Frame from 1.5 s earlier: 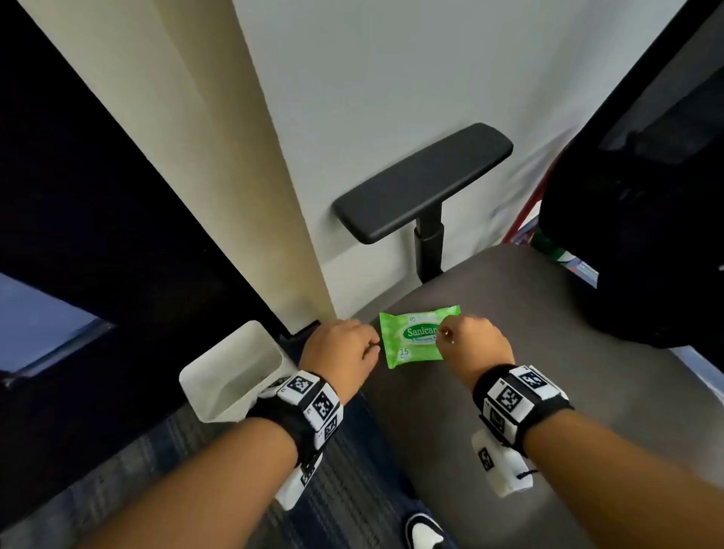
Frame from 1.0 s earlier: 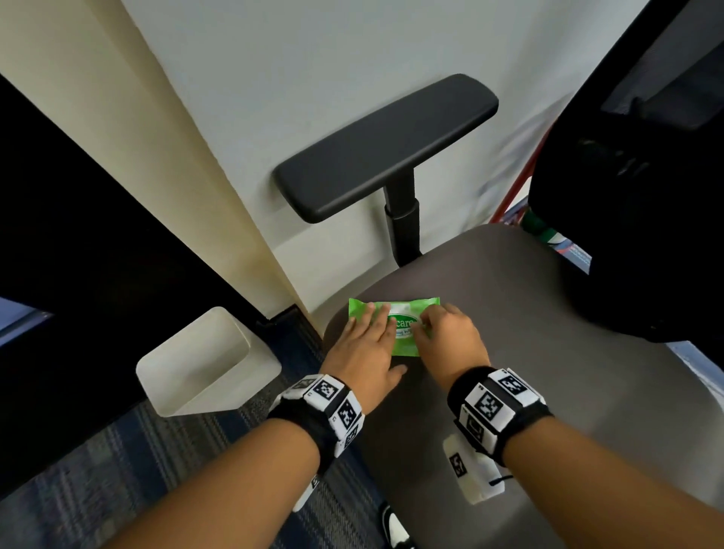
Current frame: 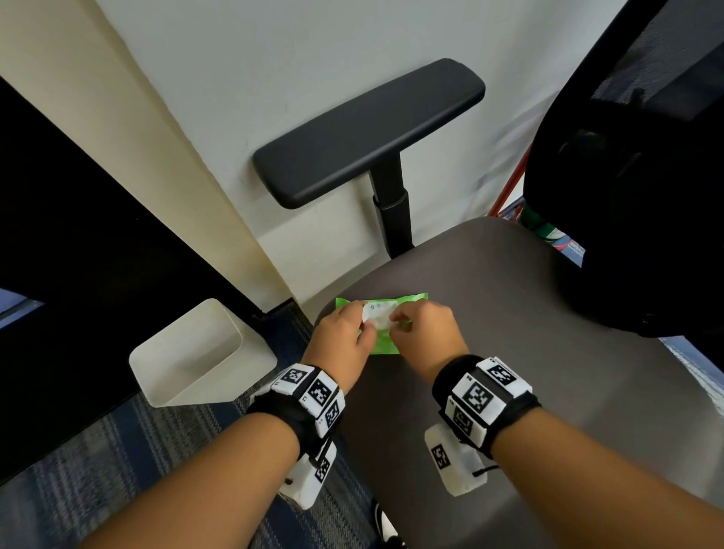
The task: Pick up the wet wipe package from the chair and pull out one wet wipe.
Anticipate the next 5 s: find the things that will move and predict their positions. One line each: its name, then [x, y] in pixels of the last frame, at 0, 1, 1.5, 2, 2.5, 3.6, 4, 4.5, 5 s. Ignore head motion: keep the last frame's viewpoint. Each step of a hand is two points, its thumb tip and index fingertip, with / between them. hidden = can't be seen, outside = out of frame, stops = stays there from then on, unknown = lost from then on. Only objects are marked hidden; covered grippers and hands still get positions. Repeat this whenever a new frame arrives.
green wet wipe package: [382, 324] [378, 329] [378, 327] [378, 328] [378, 328] [376, 334] [388, 342] [393, 344] [396, 348]
left hand: [369, 318]/[366, 309] [369, 320]/[362, 327] [374, 321]/[371, 318] [372, 320]/[366, 327] [370, 323]/[362, 330] [354, 331]/[367, 309] [378, 331]/[368, 326] [380, 326]/[373, 330] [385, 328]/[379, 328]
right hand: [397, 322]/[390, 318] [395, 319]/[396, 311] [394, 320]/[388, 315] [370, 318]/[381, 319] [387, 307]/[382, 312] [373, 332]/[372, 304] [372, 317]/[376, 325] [379, 311]/[378, 320] [382, 315]/[377, 323]

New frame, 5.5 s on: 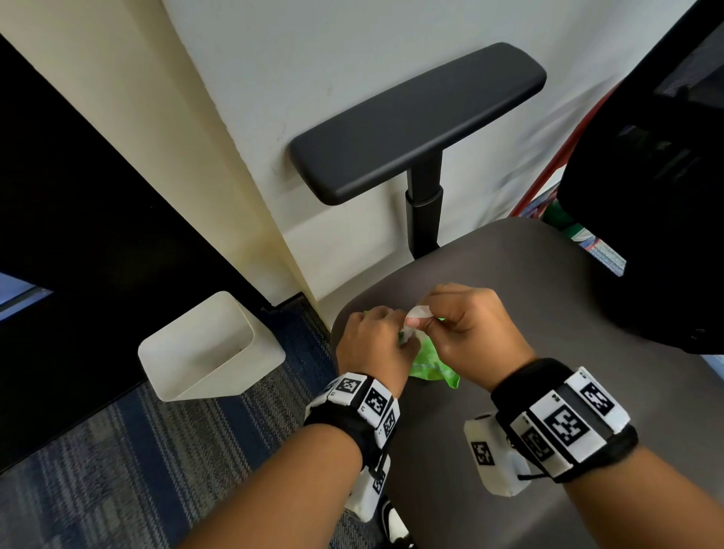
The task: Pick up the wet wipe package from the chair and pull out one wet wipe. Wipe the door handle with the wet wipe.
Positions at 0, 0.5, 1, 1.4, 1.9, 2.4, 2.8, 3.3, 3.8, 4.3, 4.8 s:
green wet wipe package: [425, 359] [426, 354] [428, 358] [426, 356] [426, 352] [426, 348] [430, 350] [375, 491] stops
white wet wipe: [416, 317] [424, 315] [440, 294] [445, 294] [449, 287] [447, 289] [432, 296] [380, 332] hidden hidden hidden
left hand: [417, 334]/[407, 329] [414, 334]/[407, 326] [413, 342]/[402, 328] [414, 338]/[411, 334] [417, 344]/[398, 311] [440, 404]/[429, 345] [436, 393]/[429, 332] [367, 365]/[339, 336] unknown
right hand: [412, 314]/[411, 328] [425, 301]/[430, 315] [457, 259]/[452, 276] [462, 238]/[453, 257] [470, 237]/[463, 260] [467, 236]/[467, 267] [440, 244]/[446, 276] [375, 276]/[403, 300] unknown

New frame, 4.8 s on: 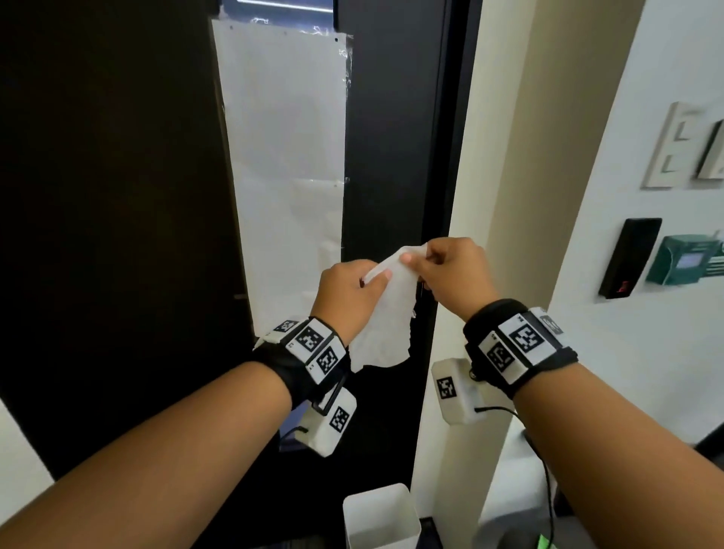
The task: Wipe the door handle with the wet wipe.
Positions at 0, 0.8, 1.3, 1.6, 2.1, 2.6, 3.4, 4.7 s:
white wet wipe: [389, 309] [411, 308] [431, 299] [427, 304] [406, 293] [406, 301] [407, 301] [380, 308]
left hand: [386, 267]/[387, 279] [401, 287]/[408, 278] [400, 276]/[402, 260] [383, 289]/[384, 265] [383, 290]/[387, 264] [384, 291]/[387, 264] [384, 291]/[387, 264] [378, 283]/[386, 266]
right hand: [405, 250]/[421, 270] [423, 314]/[413, 292] [447, 291]/[440, 302] [442, 296]/[429, 305] [404, 298]/[402, 293] [408, 304]/[404, 299] [414, 300]/[407, 301] [392, 304]/[381, 300]

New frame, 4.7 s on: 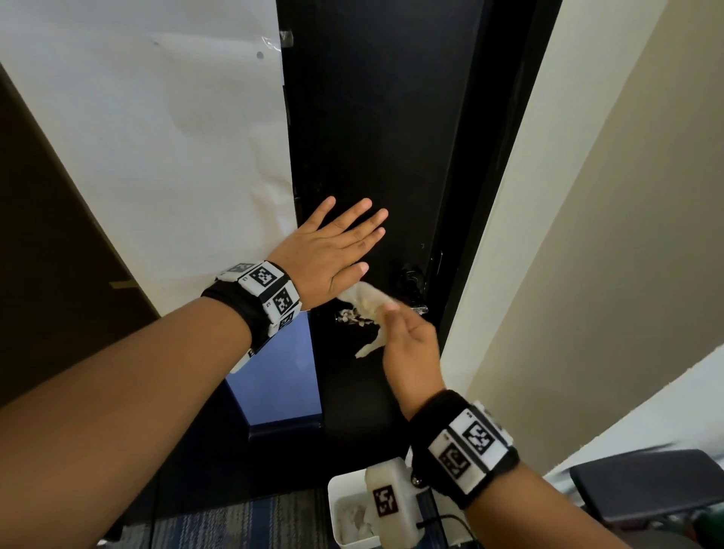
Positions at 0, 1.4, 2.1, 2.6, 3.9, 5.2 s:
white wet wipe: [369, 310] [369, 311] [336, 324] [375, 328] [395, 305] [408, 294]
left hand: [366, 264]/[382, 228] [362, 259]/[382, 230] [359, 259]/[380, 232] [365, 252]/[385, 228] [368, 263]/[367, 269] [389, 276]/[390, 257]
right hand: [391, 304]/[370, 293] [353, 333]/[355, 303] [317, 338]/[317, 308] [398, 305]/[374, 303] [422, 289]/[413, 294] [410, 281]/[406, 273]

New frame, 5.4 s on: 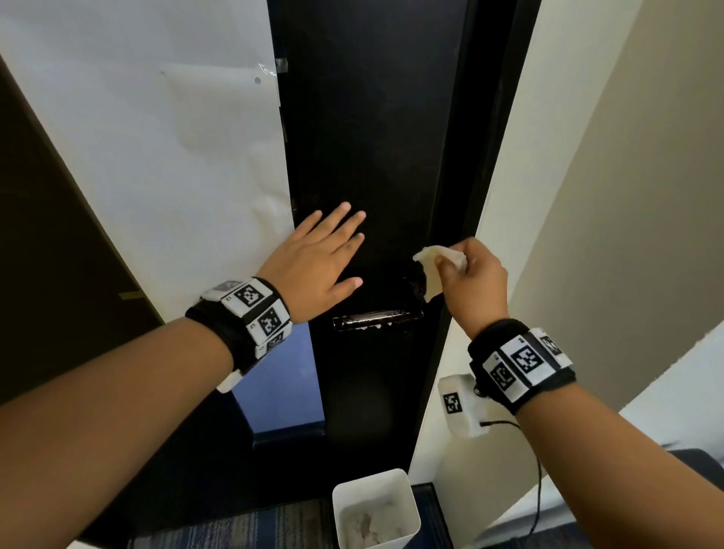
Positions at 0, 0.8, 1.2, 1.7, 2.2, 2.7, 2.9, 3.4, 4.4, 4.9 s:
white wet wipe: [437, 268] [397, 304] [355, 315] [429, 282] [418, 306] [411, 327] [410, 329] [371, 340] [317, 343] [348, 326]
left hand: [362, 277]/[362, 233] [355, 283]/[354, 242] [348, 275]/[353, 243] [336, 283]/[358, 250] [347, 276]/[351, 239] [347, 276]/[351, 241] [346, 277]/[352, 241] [347, 277]/[350, 242] [346, 278]/[350, 244] [324, 291]/[340, 279]
right hand: [445, 255]/[445, 261] [394, 326]/[388, 301] [344, 336]/[335, 313] [448, 272]/[427, 273] [421, 306]/[409, 295] [424, 326]/[411, 311] [420, 327]/[401, 323] [388, 333]/[367, 338] [331, 338]/[320, 356] [375, 317]/[350, 314]

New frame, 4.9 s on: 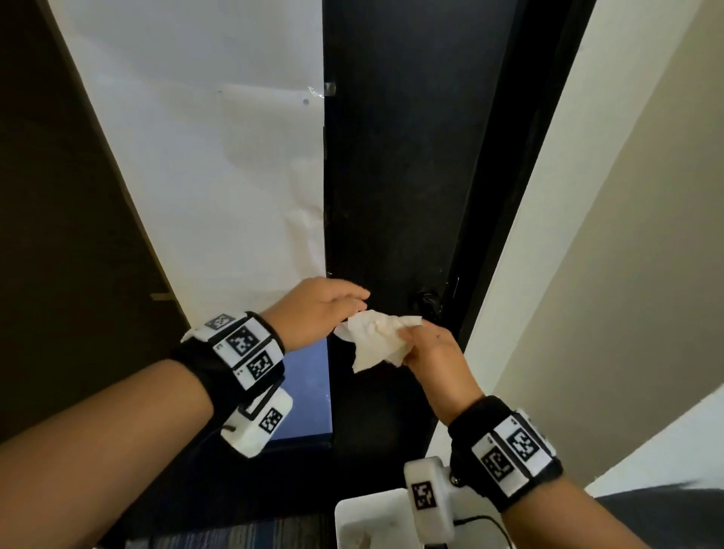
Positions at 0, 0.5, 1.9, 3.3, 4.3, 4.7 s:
white wet wipe: [377, 337] [398, 316] [396, 340] [420, 323] [429, 338] [416, 341]
left hand: [356, 300]/[370, 289] [368, 303]/[368, 312] [395, 311]/[398, 311] [367, 276]/[365, 217] [372, 280]/[366, 216] [372, 279]/[366, 216]
right hand: [404, 330]/[380, 325] [428, 305]/[418, 318] [402, 314]/[399, 304] [432, 346]/[417, 319] [444, 334]/[431, 321] [428, 343]/[418, 331]

